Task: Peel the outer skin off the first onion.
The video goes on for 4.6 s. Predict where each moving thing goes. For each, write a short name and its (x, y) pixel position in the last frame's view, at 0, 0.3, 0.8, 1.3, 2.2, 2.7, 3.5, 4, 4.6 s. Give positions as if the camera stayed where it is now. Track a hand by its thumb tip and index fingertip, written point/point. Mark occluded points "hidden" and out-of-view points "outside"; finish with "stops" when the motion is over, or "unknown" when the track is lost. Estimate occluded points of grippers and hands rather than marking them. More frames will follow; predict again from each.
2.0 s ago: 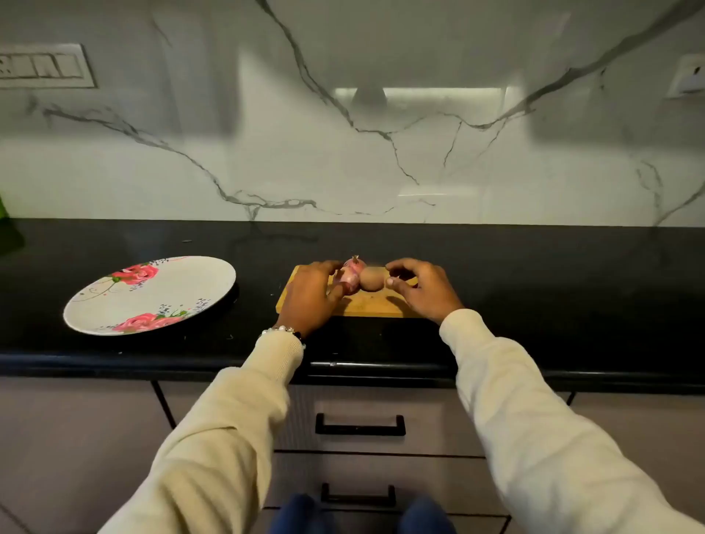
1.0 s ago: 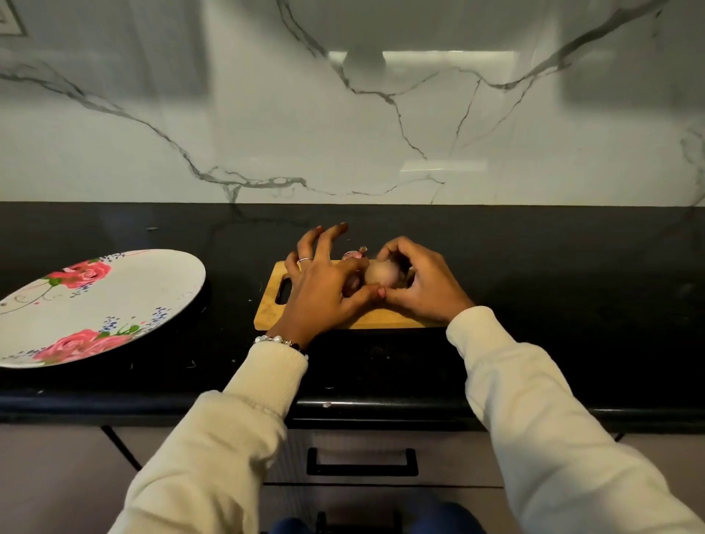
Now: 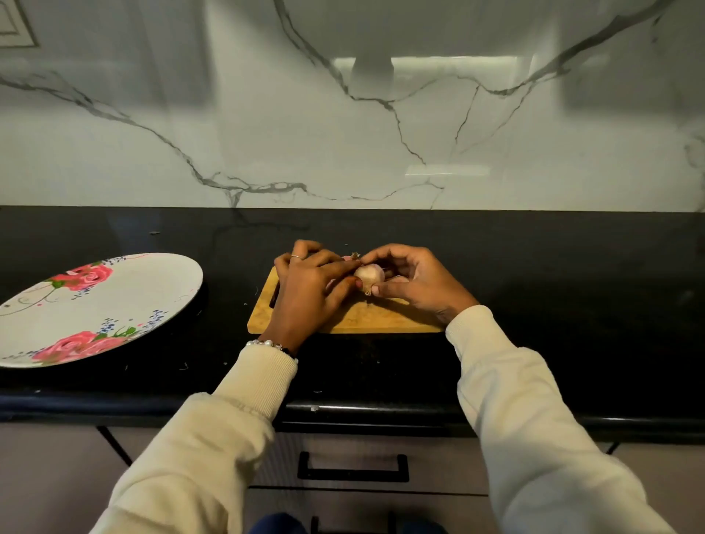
small pale pink onion: (370, 277) (371, 276) (373, 272) (370, 275) (370, 276) (373, 267) (378, 259) (379, 259) (373, 269)
left hand: (355, 275)/(356, 259) (358, 272)/(358, 264) (359, 276)/(358, 266) (362, 286)/(355, 275) (368, 282)/(352, 276) (359, 280)/(358, 272) (352, 259)/(343, 258) (355, 260)/(351, 253) (363, 266)/(358, 262)
right hand: (370, 291)/(363, 262) (371, 285)/(367, 263) (378, 272)/(374, 260) (374, 274)/(370, 265) (371, 276)/(370, 266) (376, 265)/(375, 259) (387, 255)/(379, 255) (391, 256)/(380, 252) (379, 267)/(369, 263)

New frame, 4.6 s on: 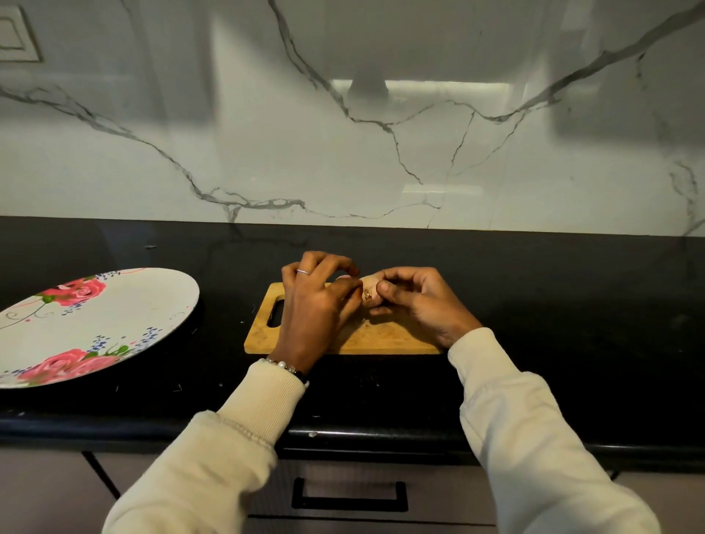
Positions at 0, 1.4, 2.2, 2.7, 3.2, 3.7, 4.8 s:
right hand: (378, 288)/(368, 283) (387, 283)/(378, 272) (383, 286)/(374, 278) (380, 286)/(370, 286) (383, 284)/(373, 287) (384, 284)/(376, 280) (385, 281)/(376, 267)

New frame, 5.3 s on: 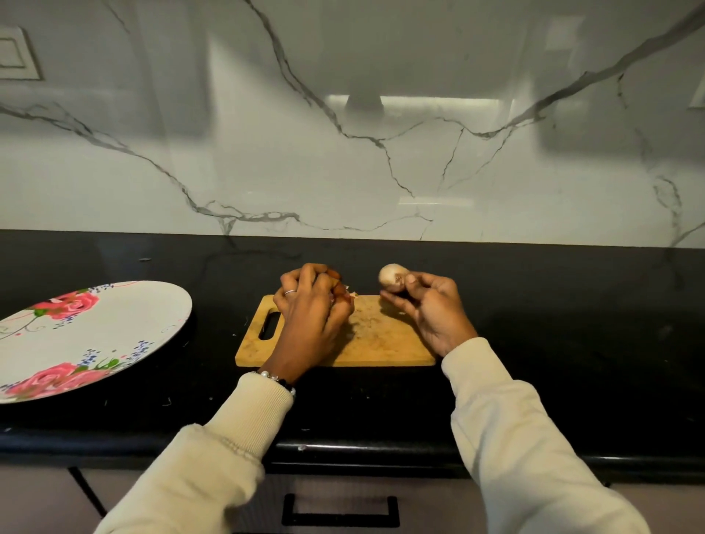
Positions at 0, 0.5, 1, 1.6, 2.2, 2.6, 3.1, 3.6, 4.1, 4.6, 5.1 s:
small pale pink onion: (393, 277) (374, 287) (361, 295) (358, 297) (374, 281) (372, 285) (367, 294) (371, 291) (371, 297) (370, 308) (367, 299)
left hand: (352, 295)/(345, 295) (344, 296)/(356, 284) (350, 295)/(349, 280) (339, 296)/(335, 292) (332, 288)/(332, 288) (355, 297)/(352, 288) (355, 304)/(353, 296) (364, 298)/(354, 294) (356, 297)/(357, 295) (357, 307)/(346, 303) (349, 290)/(344, 293)
right hand: (402, 279)/(392, 278) (384, 285)/(377, 284) (368, 299)/(361, 282) (363, 306)/(361, 284) (387, 284)/(378, 273) (385, 286)/(375, 276) (376, 294)/(366, 286) (379, 288)/(368, 284) (378, 291)/(365, 288) (374, 290)/(361, 299) (375, 289)/(360, 291)

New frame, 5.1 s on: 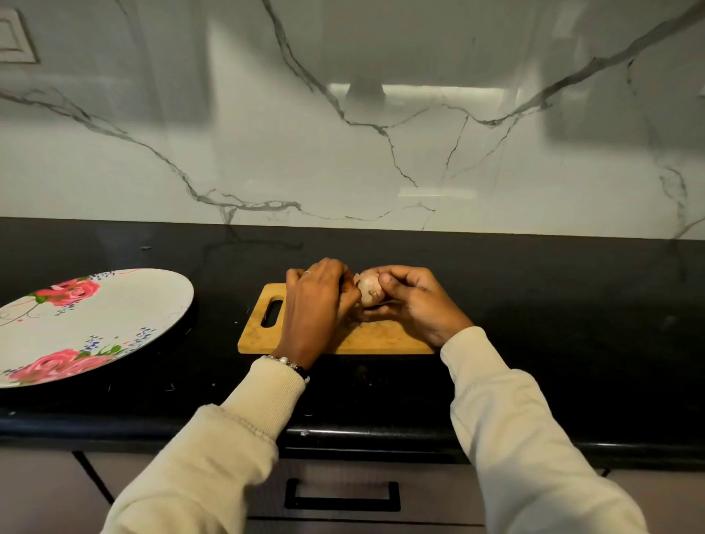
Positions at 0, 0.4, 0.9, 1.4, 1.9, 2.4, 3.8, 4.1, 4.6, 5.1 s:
small pale pink onion: (370, 287) (377, 274) (372, 285) (378, 282) (379, 283) (378, 289) (377, 281) (391, 272) (378, 281) (381, 279)
left hand: (352, 278)/(347, 281) (344, 278)/(346, 269) (358, 279)/(362, 268) (335, 275)/(343, 254) (366, 292)/(364, 279) (363, 293)/(361, 285) (362, 283)/(355, 276) (350, 275)/(357, 262) (357, 281)/(359, 270) (364, 284)/(360, 280)
right hand: (378, 277)/(362, 279) (392, 268)/(376, 266) (381, 279)/(366, 274) (388, 272)/(370, 274) (389, 275)/(376, 282) (385, 273)/(372, 288) (386, 270)/(373, 280) (402, 265)/(389, 266) (387, 269)/(372, 273) (391, 271)/(380, 274)

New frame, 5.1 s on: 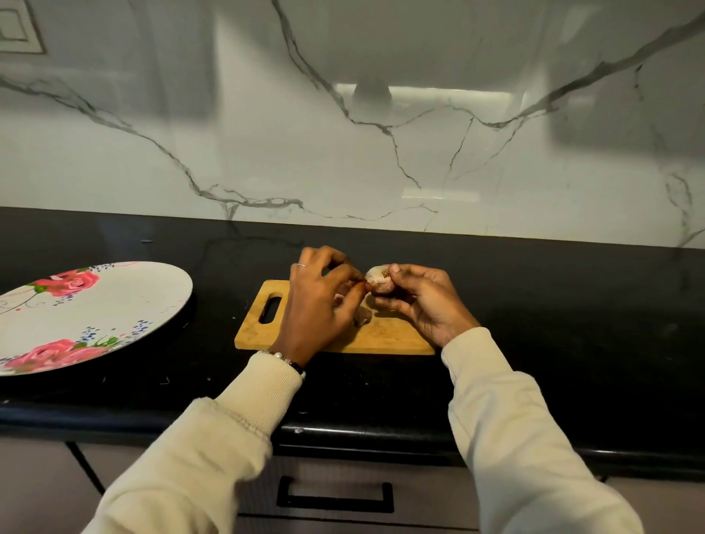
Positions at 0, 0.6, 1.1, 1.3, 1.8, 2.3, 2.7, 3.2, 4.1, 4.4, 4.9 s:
left hand: (364, 282)/(359, 279) (365, 280)/(362, 267) (369, 292)/(360, 287) (370, 287)/(360, 280) (365, 301)/(355, 288) (366, 294)/(360, 288) (366, 287)/(368, 264) (375, 293)/(368, 284) (374, 285)/(376, 271) (371, 294)/(364, 285) (362, 278)/(358, 271)

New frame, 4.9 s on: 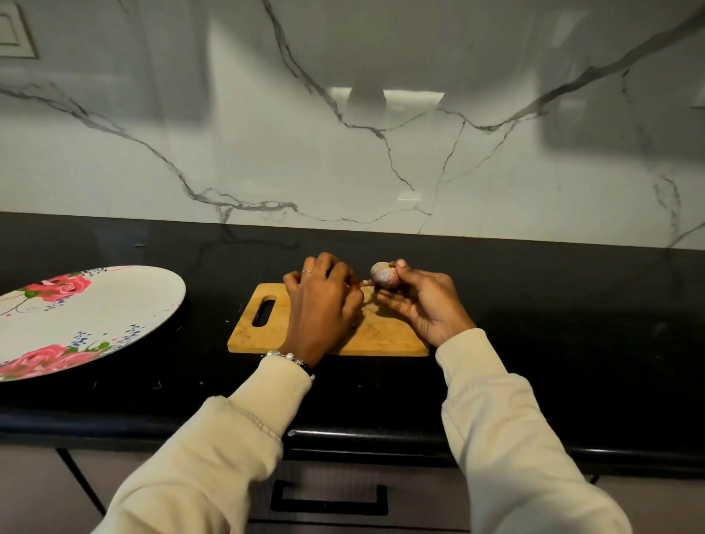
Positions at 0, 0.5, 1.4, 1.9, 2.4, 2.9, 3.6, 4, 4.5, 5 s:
small pale pink onion: (384, 275) (386, 276) (386, 280) (381, 282) (375, 289) (374, 287) (381, 281) (389, 275) (375, 288) (375, 289)
left hand: (356, 281)/(351, 273) (381, 289)/(372, 270) (361, 277)/(354, 273) (370, 286)/(368, 279) (364, 292)/(361, 288) (368, 291)/(363, 293) (367, 293)/(362, 295) (351, 282)/(359, 272) (375, 288)/(370, 280) (371, 287)/(365, 280)
right hand: (395, 266)/(386, 273) (396, 263)/(382, 270) (392, 266)/(385, 270) (385, 279)/(372, 272) (375, 280)/(369, 277) (377, 277)/(368, 273) (385, 273)/(381, 265) (398, 264)/(391, 268) (377, 277)/(369, 276) (375, 275)/(373, 274)

